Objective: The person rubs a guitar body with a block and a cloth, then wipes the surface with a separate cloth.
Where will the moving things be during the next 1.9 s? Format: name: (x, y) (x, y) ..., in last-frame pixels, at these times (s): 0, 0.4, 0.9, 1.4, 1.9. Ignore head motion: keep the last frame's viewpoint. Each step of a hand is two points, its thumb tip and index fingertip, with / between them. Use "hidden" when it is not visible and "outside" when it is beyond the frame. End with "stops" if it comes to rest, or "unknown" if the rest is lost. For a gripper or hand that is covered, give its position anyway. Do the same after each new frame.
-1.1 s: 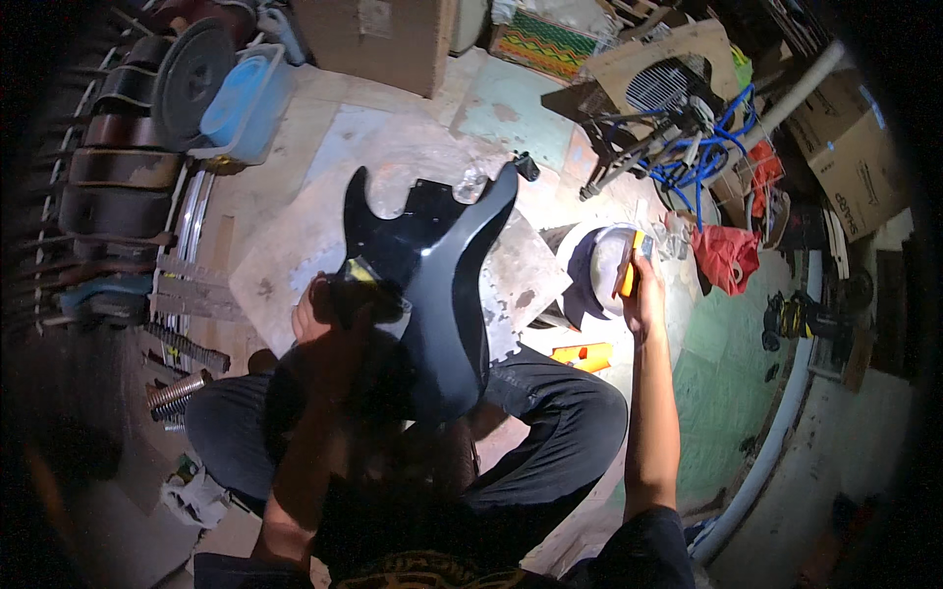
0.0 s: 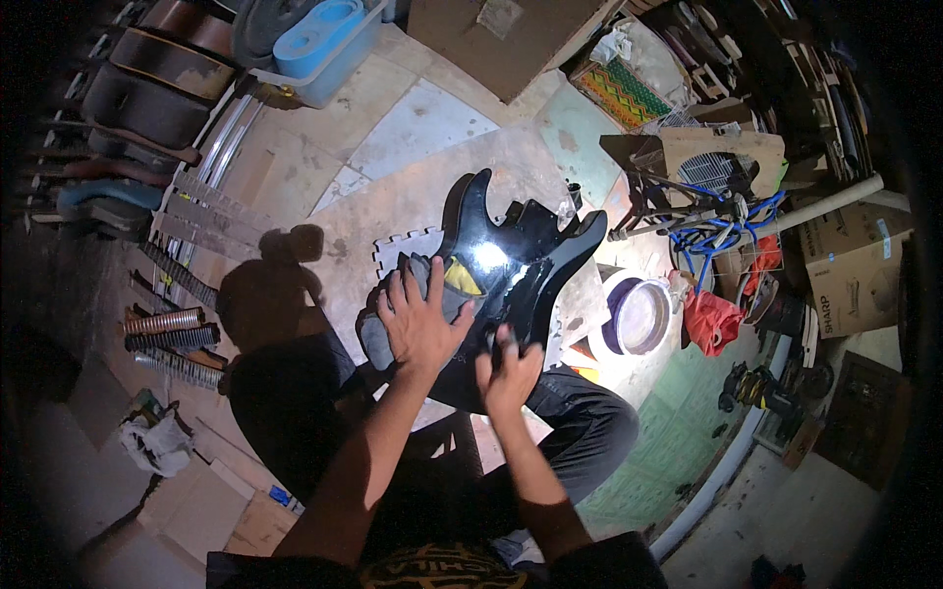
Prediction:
yellow and gray sanding block: (498, 350) (488, 371) (522, 328) (537, 260) (527, 308)
right hand: (490, 345)/(511, 318) (480, 369)/(496, 345) (507, 329)/(531, 306) (524, 286)/(547, 264) (515, 310)/(537, 288)

